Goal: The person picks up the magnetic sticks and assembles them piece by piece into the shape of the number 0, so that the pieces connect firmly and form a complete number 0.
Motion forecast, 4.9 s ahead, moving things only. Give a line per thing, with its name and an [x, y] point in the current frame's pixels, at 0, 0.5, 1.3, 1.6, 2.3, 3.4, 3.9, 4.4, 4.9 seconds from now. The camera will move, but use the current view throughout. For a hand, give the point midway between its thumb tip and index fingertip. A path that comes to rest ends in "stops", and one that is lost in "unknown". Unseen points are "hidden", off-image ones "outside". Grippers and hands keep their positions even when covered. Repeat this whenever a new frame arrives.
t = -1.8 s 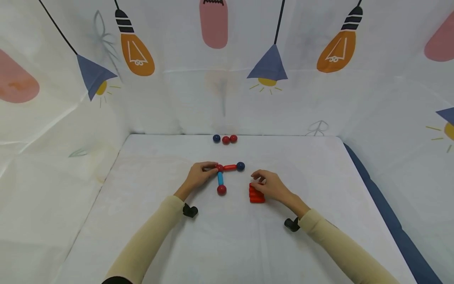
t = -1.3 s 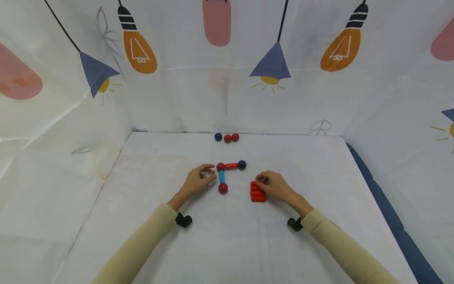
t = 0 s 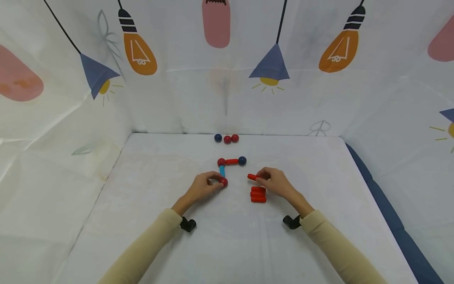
red magnetic stick: [254, 177] [240, 183] [231, 183] [230, 185] [226, 188] [224, 187] stops
right hand: [258, 180] [243, 186] [235, 186] [234, 190] [227, 193] [224, 195] [225, 194] [229, 161] [235, 138]

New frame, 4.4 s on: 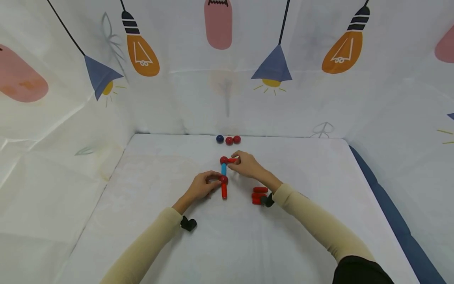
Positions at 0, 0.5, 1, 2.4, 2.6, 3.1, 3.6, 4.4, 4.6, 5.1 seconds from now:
red magnetic ball: [237, 140] [237, 140] [237, 139] [249, 148] [252, 151] [254, 160] [244, 173] [228, 198] [226, 201] [226, 201]
right hand: [231, 163] [237, 139] [236, 138] [252, 148] [254, 151] [256, 160] [246, 175] [229, 201] [227, 204] [226, 204]

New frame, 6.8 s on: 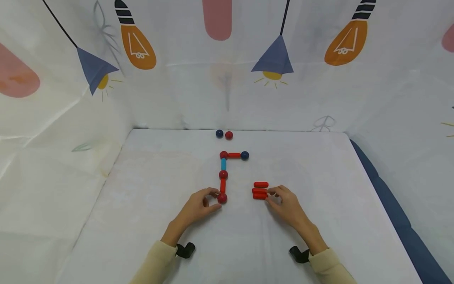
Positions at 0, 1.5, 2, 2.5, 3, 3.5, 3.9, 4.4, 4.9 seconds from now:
red magnetic stick: [223, 186] [223, 186] [224, 186] [225, 181] [225, 177] stops
red magnetic stick: [260, 196] [253, 197] [244, 196] [240, 192] [239, 188] stops
red magnetic ball: [222, 199] [224, 198] [224, 198] [225, 193] [225, 189] stops
left hand: [221, 203] [223, 200] [223, 200] [224, 195] [224, 189] stops
right hand: [268, 199] [259, 202] [251, 201] [246, 196] [244, 191] [243, 191] [242, 190] [239, 176] [236, 155]

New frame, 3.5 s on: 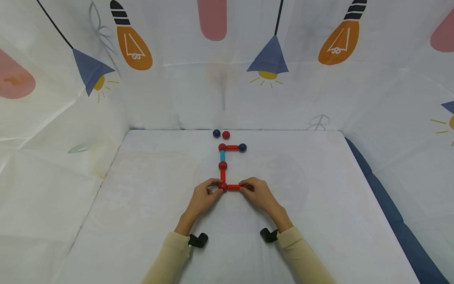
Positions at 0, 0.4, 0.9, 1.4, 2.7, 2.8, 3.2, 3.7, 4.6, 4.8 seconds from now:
red magnetic ball: [226, 135] [226, 135] [226, 135] [226, 135] [224, 135] [224, 135] [224, 135] [226, 134] [238, 170] [242, 178]
right hand: [240, 189] [240, 188] [236, 175] [233, 155] [227, 134] [227, 134] [227, 135] [229, 134] [241, 172] [244, 180]

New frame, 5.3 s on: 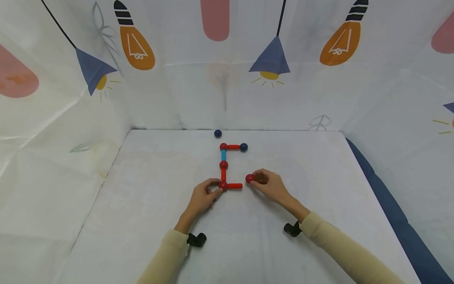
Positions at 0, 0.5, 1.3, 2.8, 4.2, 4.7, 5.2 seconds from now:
right hand: [252, 181] [252, 185] [254, 184] [253, 172] [247, 171] [245, 162] [231, 141]

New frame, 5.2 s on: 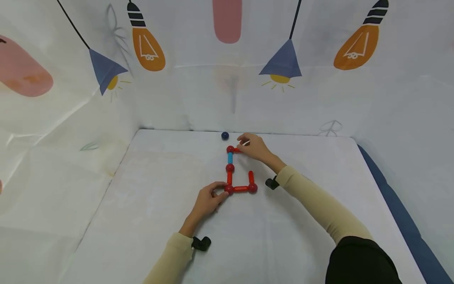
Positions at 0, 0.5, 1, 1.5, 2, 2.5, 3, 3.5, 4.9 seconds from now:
dark blue magnetic ball: [225, 136] [225, 136] [224, 136] [225, 136] [224, 136] [226, 137] [227, 137] [230, 138] [239, 152]
right hand: [238, 144] [228, 133] [227, 132] [226, 134] [226, 135] [229, 135] [228, 136] [231, 138] [240, 154]

